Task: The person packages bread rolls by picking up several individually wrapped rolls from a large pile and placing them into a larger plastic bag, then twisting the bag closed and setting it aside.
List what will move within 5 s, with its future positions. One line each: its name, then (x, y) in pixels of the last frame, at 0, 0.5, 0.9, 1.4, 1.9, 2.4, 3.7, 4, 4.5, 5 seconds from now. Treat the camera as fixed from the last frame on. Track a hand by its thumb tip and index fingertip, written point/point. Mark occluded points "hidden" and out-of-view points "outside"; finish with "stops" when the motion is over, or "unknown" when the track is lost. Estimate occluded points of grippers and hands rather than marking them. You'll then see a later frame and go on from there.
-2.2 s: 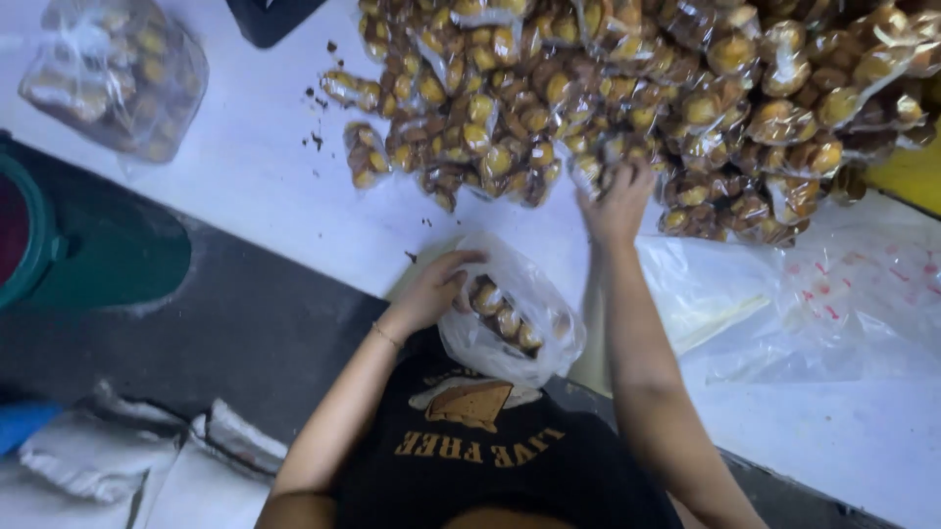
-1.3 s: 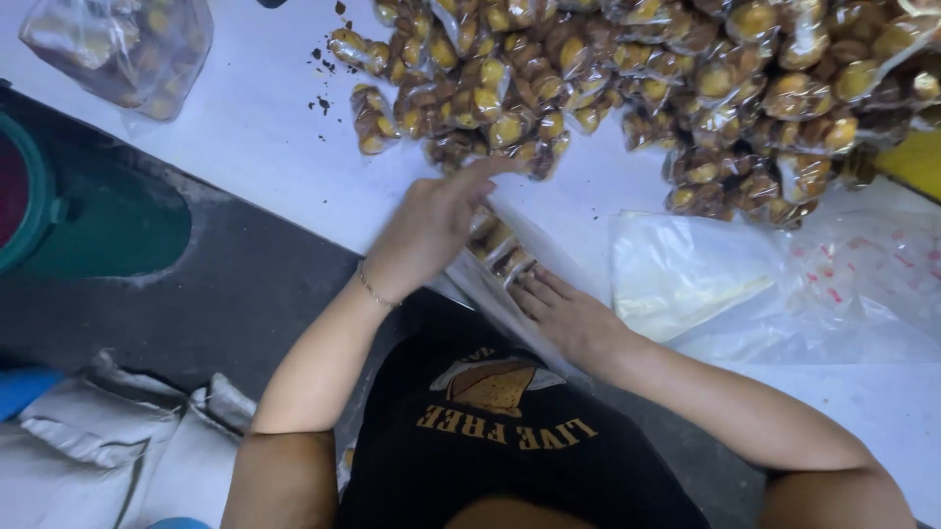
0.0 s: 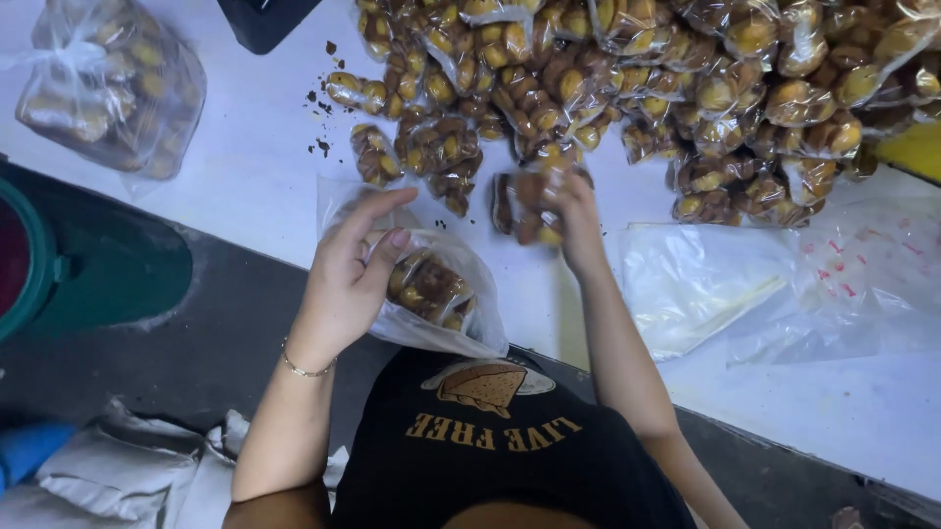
clear plastic bag of wrapped rolls: (434, 291) (452, 312) (450, 310) (463, 311) (553, 346) (649, 391) (573, 304) (574, 302) (604, 314) (583, 317)
wrapped bread rolls: (432, 289) (450, 309) (450, 309) hidden hidden hidden hidden hidden hidden hidden
wrapped bread rolls: (605, 252) (626, 238) (626, 238) (626, 238) (626, 238) (711, 345) hidden hidden hidden hidden
wrapped bread rolls: (532, 206) (541, 204) (543, 236) (511, 384) (607, 379) hidden hidden hidden hidden hidden
left hand: (401, 231)/(418, 189) (418, 248)/(432, 205) (428, 251)/(451, 210) (474, 254)/(501, 207) (535, 269)/(557, 216) (681, 359)/(709, 298) (555, 285)/(541, 295) (535, 293)/(526, 284) (591, 274)/(594, 272) (596, 265)/(597, 273)
right hand: (557, 201)/(562, 182) (526, 212)/(550, 181) (536, 258)/(574, 195) (573, 303)/(541, 269) (577, 284)/(573, 254) (700, 338)/(724, 315) (649, 297)/(640, 302) (666, 278)/(634, 280) (651, 265)/(635, 277) (595, 301)/(598, 270)

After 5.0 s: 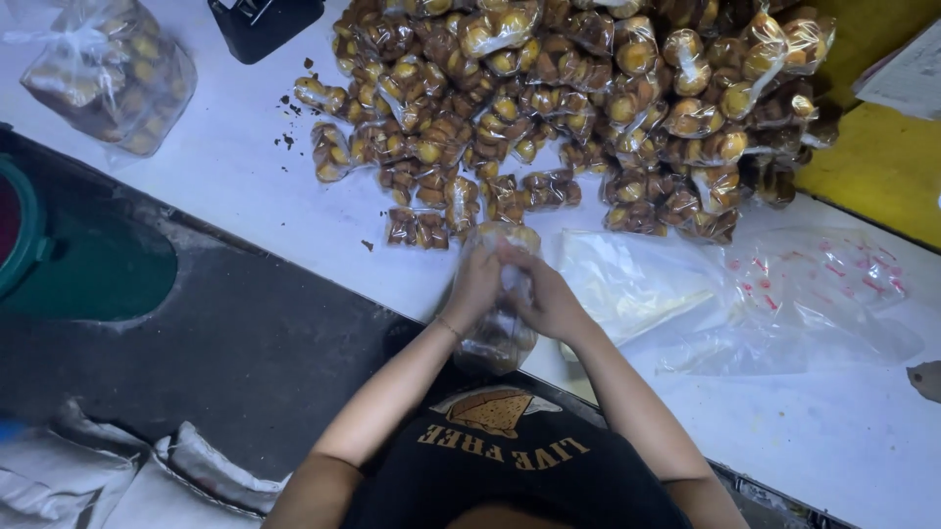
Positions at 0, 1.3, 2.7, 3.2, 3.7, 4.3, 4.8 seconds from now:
clear plastic bag of wrapped rolls: (497, 298) (499, 308) (510, 304) (502, 296) (509, 295) (197, 143) (169, 114)
left hand: (509, 248)/(515, 262) (484, 278)/(485, 276) (522, 274)/(523, 295) (502, 290)/(513, 287) (524, 305)/(516, 283) (194, 113)/(198, 95) (515, 215)/(521, 203)
right hand: (506, 282)/(510, 253) (535, 305)/(523, 318) (533, 296)/(530, 303) (528, 275)/(521, 274) (548, 291)/(550, 281) (460, 308)/(456, 302) (580, 265)/(591, 272)

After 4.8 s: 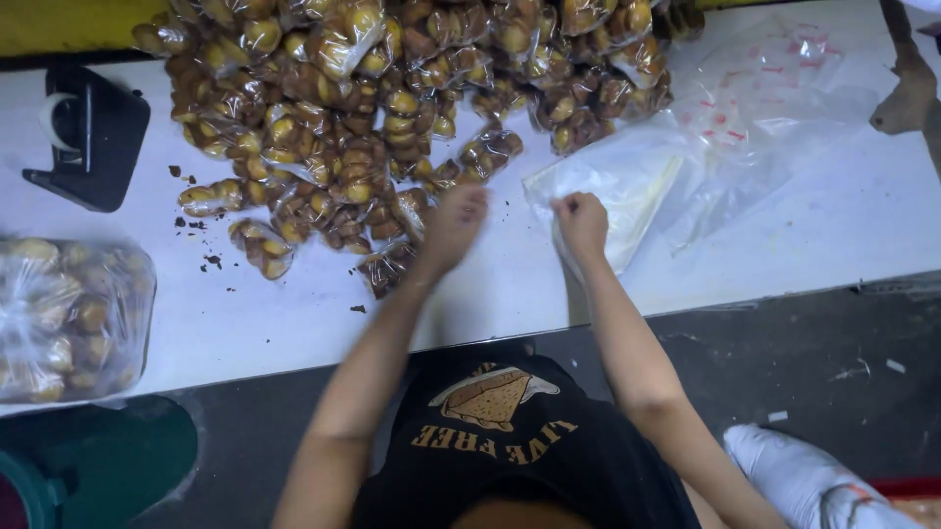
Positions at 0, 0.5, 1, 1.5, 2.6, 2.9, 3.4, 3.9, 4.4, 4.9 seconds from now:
clear plastic bag: hidden (639, 204) (709, 222) (615, 241) (454, 196) (466, 150) (453, 307) (453, 315) (421, 339) (407, 316)
wrapped bread rolls: (388, 269) (388, 269) (388, 269) (388, 269) (388, 269) (388, 269) (388, 269) (388, 269) (395, 270) (474, 267)
left hand: (469, 206)/(468, 191) (573, 220)/(570, 189) (684, 266)/(666, 182) (543, 234)/(539, 229) (402, 217)/(414, 199) (452, 258)/(458, 226) (430, 357)/(434, 354) (398, 347)/(395, 341) (363, 342)/(370, 347) (362, 289)/(363, 290)
right hand: (550, 209)/(563, 209) (702, 207)/(693, 208) (735, 204)/(727, 202) (561, 240)/(556, 201) (512, 216)/(538, 228) (552, 223)/(575, 223) (530, 258)/(508, 251) (454, 271)/(450, 253) (391, 268)/(372, 250) (445, 284)/(456, 241)

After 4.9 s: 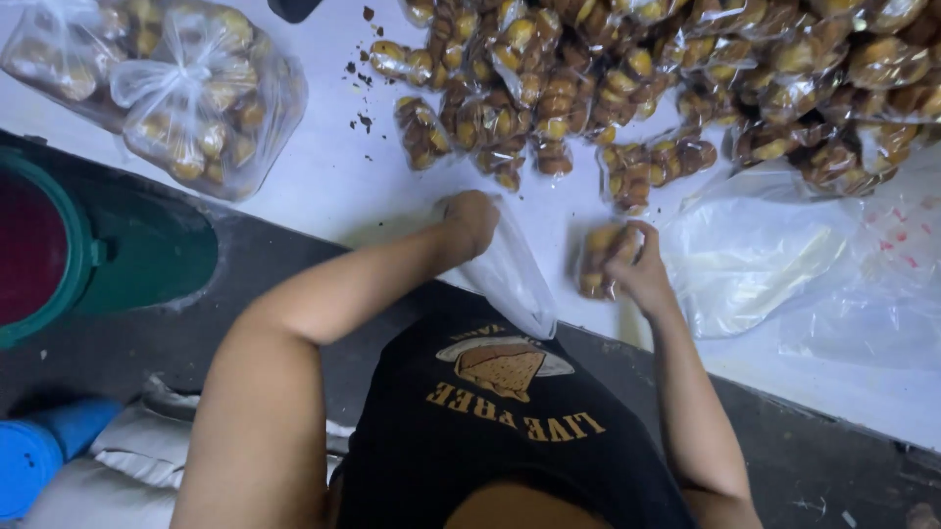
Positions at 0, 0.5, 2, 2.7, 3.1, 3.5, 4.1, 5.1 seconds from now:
clear plastic bag: (507, 272) (529, 259) (415, 230) (434, 253) (483, 272) (545, 291) (471, 250) (507, 276)
wrapped bread rolls: (603, 262) (514, 276) hidden hidden hidden hidden hidden hidden
wrapped bread rolls: (678, 157) (678, 157) (633, 206) (423, 240) hidden hidden hidden hidden
wrapped bread rolls: hidden hidden hidden (553, 108) (569, 95) (526, 279) (459, 240) (512, 279)
left hand: (480, 226)/(478, 228) (524, 202)/(498, 190) (409, 223)/(422, 222) (386, 206)/(436, 204) (457, 243)/(504, 229) (504, 261)/(542, 237) (438, 206)/(445, 188) (440, 248)/(459, 224)
right hand: (580, 265)/(601, 229) (510, 290)/(496, 266) (613, 206)/(644, 176) (453, 233)/(454, 225) (540, 129)/(566, 117) (495, 277)/(498, 275) (481, 252)/(477, 244) (544, 92)/(570, 97)

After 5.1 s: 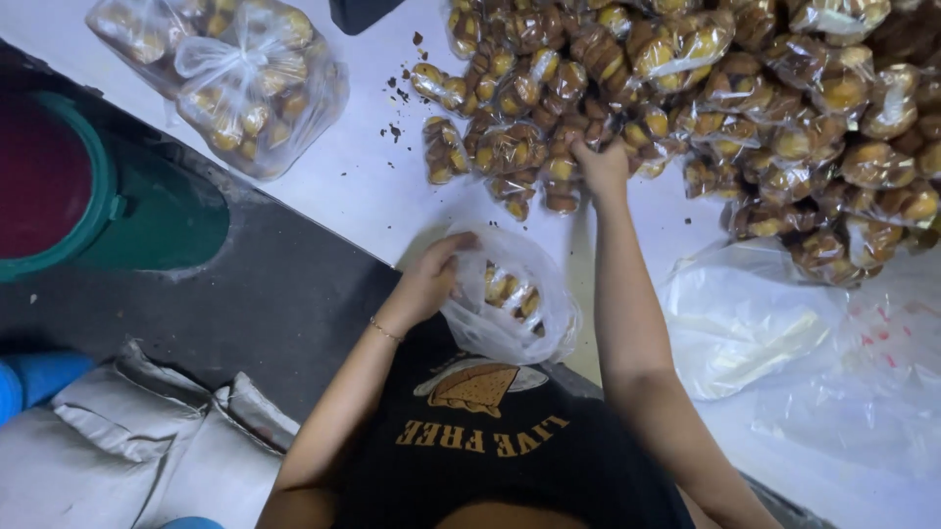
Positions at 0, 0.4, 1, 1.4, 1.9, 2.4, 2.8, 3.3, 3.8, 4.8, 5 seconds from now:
clear plastic bag: (507, 294) (509, 294) (463, 233) (463, 236) (460, 260) (469, 270) (445, 268) (432, 261) (517, 304) (573, 277) (583, 289)
wrapped bread rolls: (512, 294) (512, 291) (446, 223) hidden hidden hidden hidden hidden hidden hidden hidden
wrapped bread rolls: (563, 173) (546, 199) (567, 254) (488, 263) (459, 260) (475, 276) (445, 268) hidden hidden hidden hidden
wrapped bread rolls: hidden hidden (598, 148) (598, 148) (625, 159) (603, 217) (621, 236) (425, 248) hidden hidden hidden
wrapped bread rolls: (507, 148) (507, 148) (507, 148) (507, 148) (507, 148) (507, 148) (507, 148) (485, 145) (617, 293) (582, 248) hidden
left hand: (450, 256)/(471, 237) (453, 246)/(474, 227) (444, 182)/(468, 162) (457, 130)/(484, 129) (436, 188)/(470, 141) (430, 188)/(454, 134) (445, 183)/(478, 125) (409, 189)/(438, 113) (548, 252)/(582, 177) (650, 182)/(699, 165) (581, 260)/(598, 230)
right hand: (572, 134)/(596, 144) (543, 202)/(557, 190) (557, 262)/(593, 215) (486, 306)/(474, 258) (609, 143)/(653, 139) (594, 218)/(632, 175) (588, 239)/(594, 216) (497, 170)/(480, 152) (572, 272)/(593, 252) (558, 271)/(562, 243) (568, 340)/(588, 306)

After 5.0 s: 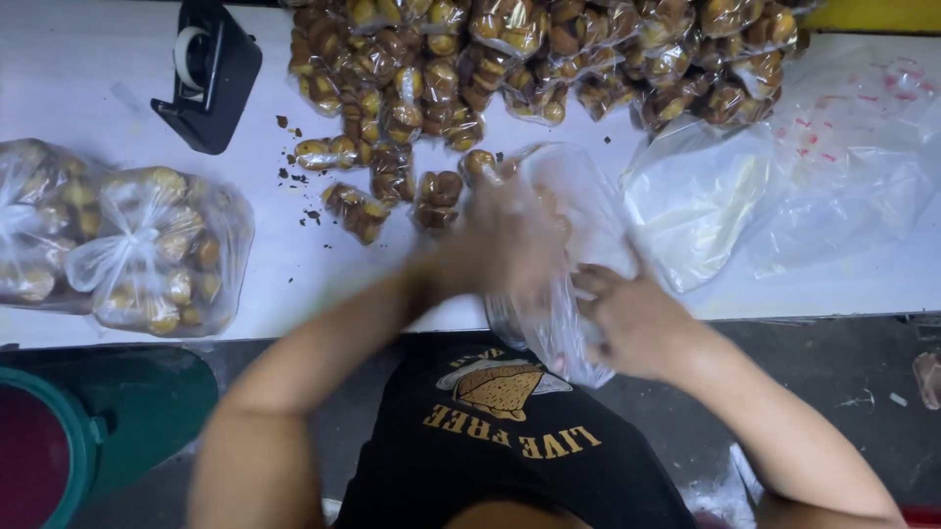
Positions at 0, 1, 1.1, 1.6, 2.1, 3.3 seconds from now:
clear plastic bag: (559, 264) (549, 274) (553, 278) (540, 280) (540, 283) (545, 272)
left hand: (543, 241)/(542, 210) (520, 246)/(517, 248) (523, 242)/(521, 242) (527, 222)/(526, 235) (549, 247)/(557, 248) (566, 267)/(555, 274)
right hand: (573, 315)/(572, 274) (602, 205)/(576, 231) (592, 207)/(567, 231) (541, 265)/(539, 226) (538, 268)/(538, 223) (559, 260)/(539, 234)

